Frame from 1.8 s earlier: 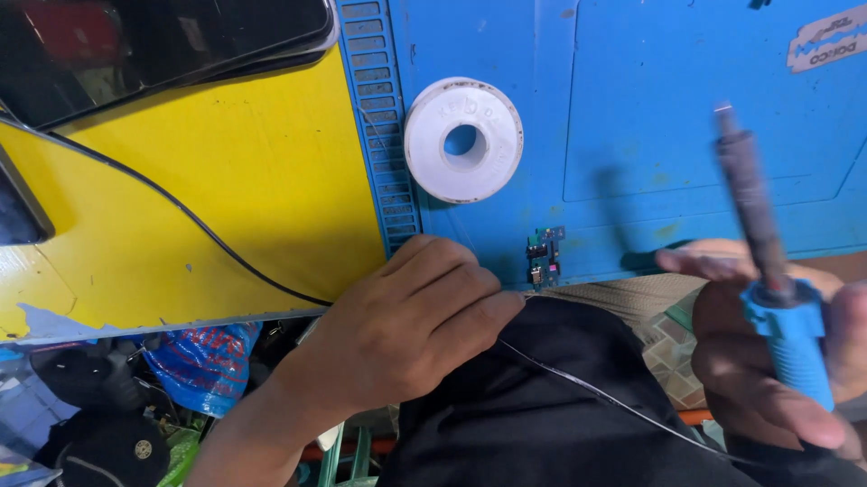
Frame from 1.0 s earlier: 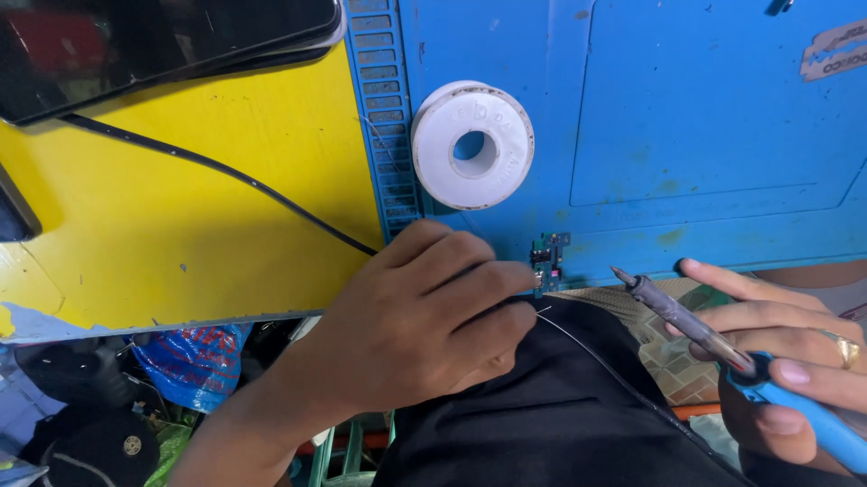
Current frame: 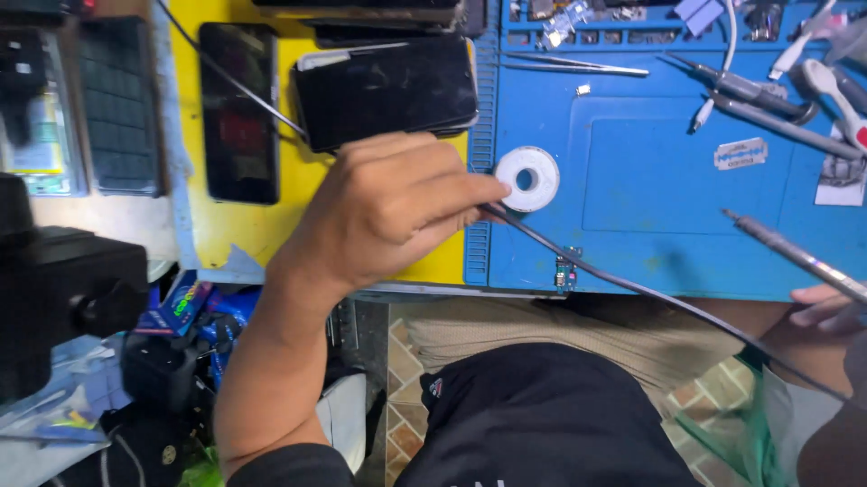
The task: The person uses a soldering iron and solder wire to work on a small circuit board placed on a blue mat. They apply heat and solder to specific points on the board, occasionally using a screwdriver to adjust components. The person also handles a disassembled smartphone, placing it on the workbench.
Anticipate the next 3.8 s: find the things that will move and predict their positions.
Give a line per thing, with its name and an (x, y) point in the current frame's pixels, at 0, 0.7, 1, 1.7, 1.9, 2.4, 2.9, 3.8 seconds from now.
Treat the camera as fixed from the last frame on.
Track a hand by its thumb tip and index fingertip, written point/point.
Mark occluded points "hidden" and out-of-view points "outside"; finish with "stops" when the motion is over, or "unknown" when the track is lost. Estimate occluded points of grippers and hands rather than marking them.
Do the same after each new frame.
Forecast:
blue-handled soldering iron: (829, 273) (785, 290) (760, 318) (706, 330) (699, 340) (675, 336) (675, 341) (681, 346)
black power cord: (499, 211) (671, 163) (750, 141) (716, 154) (716, 154) hidden hidden hidden
right hand: (846, 310)/(812, 303) (830, 291)/(788, 270) (794, 316)/(756, 300) (724, 335)/(707, 332) (724, 347)/(701, 342) (704, 350)/(674, 328) (701, 348)/(679, 343) (711, 347)/(698, 358)

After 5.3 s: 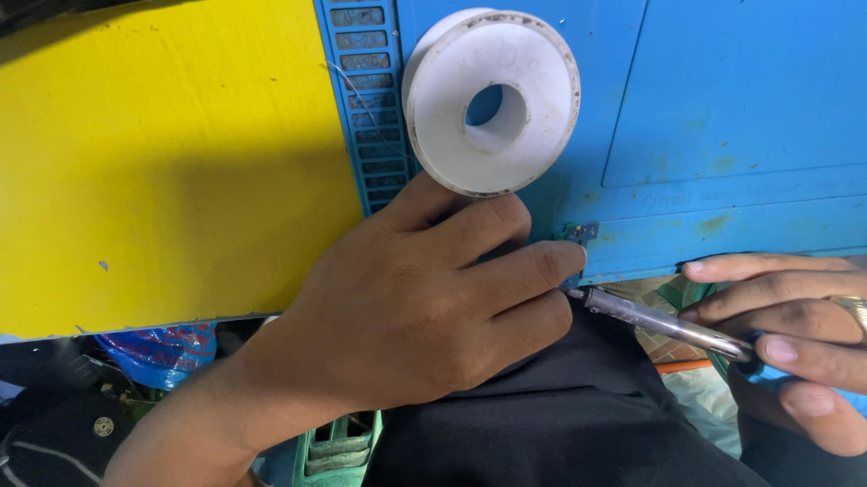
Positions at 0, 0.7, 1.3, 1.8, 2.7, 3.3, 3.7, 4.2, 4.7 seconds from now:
blue-handled soldering iron: (745, 353) (748, 350) (749, 353) (745, 354) (740, 357) (733, 354) (736, 351) (738, 355) (773, 384)
thin solder wire: hidden hidden hidden hidden hidden (452, 199) (454, 223) (458, 250) (461, 277)
left hand: (573, 279)/(538, 294) (580, 285)/(540, 297) (577, 284)/(538, 297) (575, 282)/(537, 293) (576, 279)/(539, 291) (518, 344)/(482, 351) (578, 327)/(547, 388) (633, 338)/(581, 374) (665, 315)/(600, 412)
right hand: (812, 388)/(756, 363) (816, 386)/(741, 351) (822, 393)/(748, 358) (828, 392)/(763, 356) (812, 393)/(736, 351) (795, 396)/(734, 349) (783, 373)/(725, 347) (776, 379)/(716, 353) (775, 392)/(710, 351)

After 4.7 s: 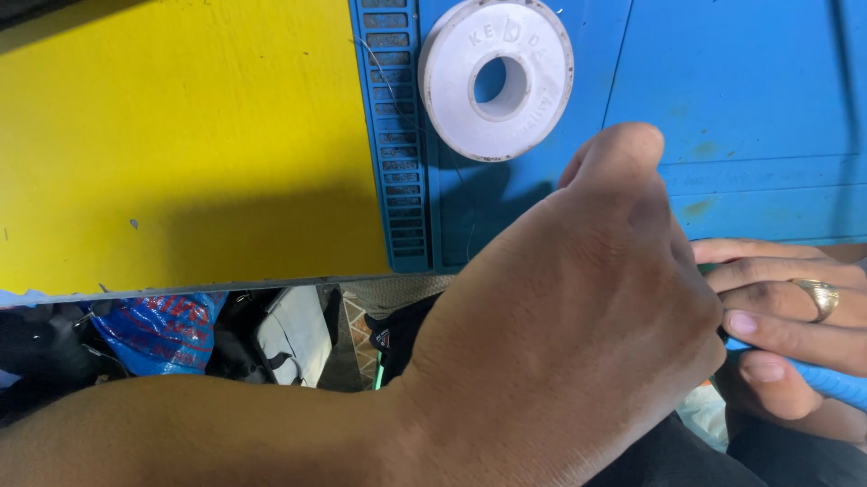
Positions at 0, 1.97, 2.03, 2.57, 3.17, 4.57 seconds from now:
blue-handled soldering iron: (759, 354) (804, 325) (800, 320) (756, 339) (742, 331) (748, 332)
thin solder wire: (470, 241) (470, 241) (470, 241) (474, 202) (477, 195) (481, 193)
right hand: (759, 356)/(700, 330) (827, 331)/(804, 298) (833, 328)/(810, 294) (798, 359)/(754, 340) (776, 351)/(721, 318) (794, 345)/(744, 328)

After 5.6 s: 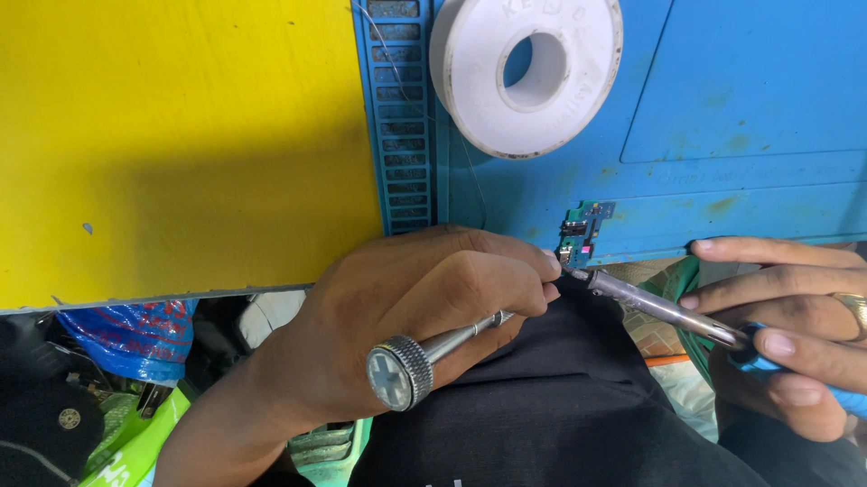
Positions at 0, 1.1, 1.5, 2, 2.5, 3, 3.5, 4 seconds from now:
blue-handled soldering iron: (742, 344) (737, 342) (737, 342) (741, 344) (741, 338) (739, 338) outside outside
silver precision screwdriver: (450, 342) (447, 346) (447, 346) (448, 345) (454, 357) (452, 350) (472, 333) outside
left hand: (532, 322)/(536, 304) (527, 321)/(531, 306) (530, 328)/(532, 305) (530, 326)/(532, 304) (532, 322)/(534, 306) (531, 332)/(537, 309) (569, 350)/(560, 315) outside
right hand: (788, 378)/(756, 347) (768, 361)/(749, 346) (763, 349)/(732, 335) (800, 386)/(754, 349) (817, 390)/(763, 352) (807, 376)/(755, 343) outside outside

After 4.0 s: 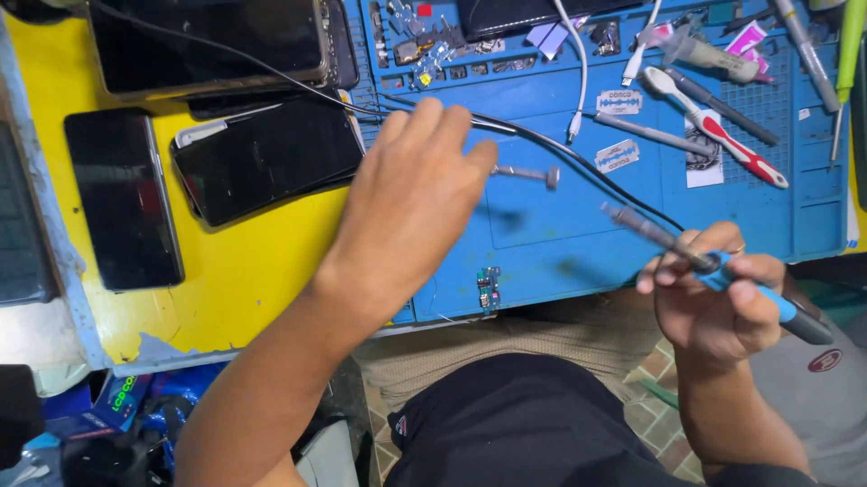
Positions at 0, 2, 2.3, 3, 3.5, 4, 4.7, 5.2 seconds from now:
blue-handled soldering iron: (710, 268) (454, 390) (452, 392) (447, 393) (439, 393) (491, 361) (495, 376) (493, 372)
silver precision screwdriver: (504, 170) (490, 152) stops
metal craft knife: (650, 134) (680, 117) (646, 179) (578, 307) (559, 284) (630, 287) (621, 263) (597, 280)
left hand: (460, 167)/(471, 164) (449, 408)/(460, 401) (450, 408)/(461, 403) (446, 408)/(451, 407) (437, 406)/(445, 401) (487, 373)/(494, 374) (491, 387)/(503, 397) (483, 383)/(499, 401)
right hand: (739, 285)/(738, 266) (622, 109)/(622, 100) (651, 180)/(634, 175) (547, 315)/(541, 303) (544, 279)/(520, 289) (585, 279)/(584, 280) (576, 269)/(564, 270) (567, 272)/(558, 271)

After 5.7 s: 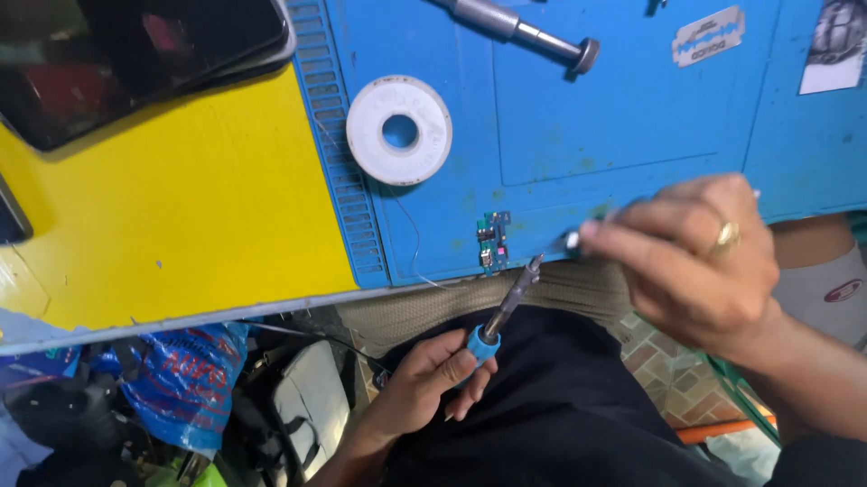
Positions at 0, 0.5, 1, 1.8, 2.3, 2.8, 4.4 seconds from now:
blue-handled soldering iron: (485, 340) (487, 327) (490, 327) (489, 327) (497, 329) (539, 244) (539, 279)
metal craft knife: (650, 221) (642, 230) (660, 196) (663, 205) outside hidden hidden
left hand: (472, 351)/(492, 365) (473, 339)/(500, 350) (481, 342)/(484, 369) (494, 350)/(497, 324) (492, 358)/(505, 335) (524, 371)/(531, 284) unknown
right hand: (593, 229)/(578, 231) (602, 228)/(576, 228) (610, 215)/(594, 214) (621, 215)/(596, 219) outside (559, 231)/(550, 213) (534, 317)/(536, 288)

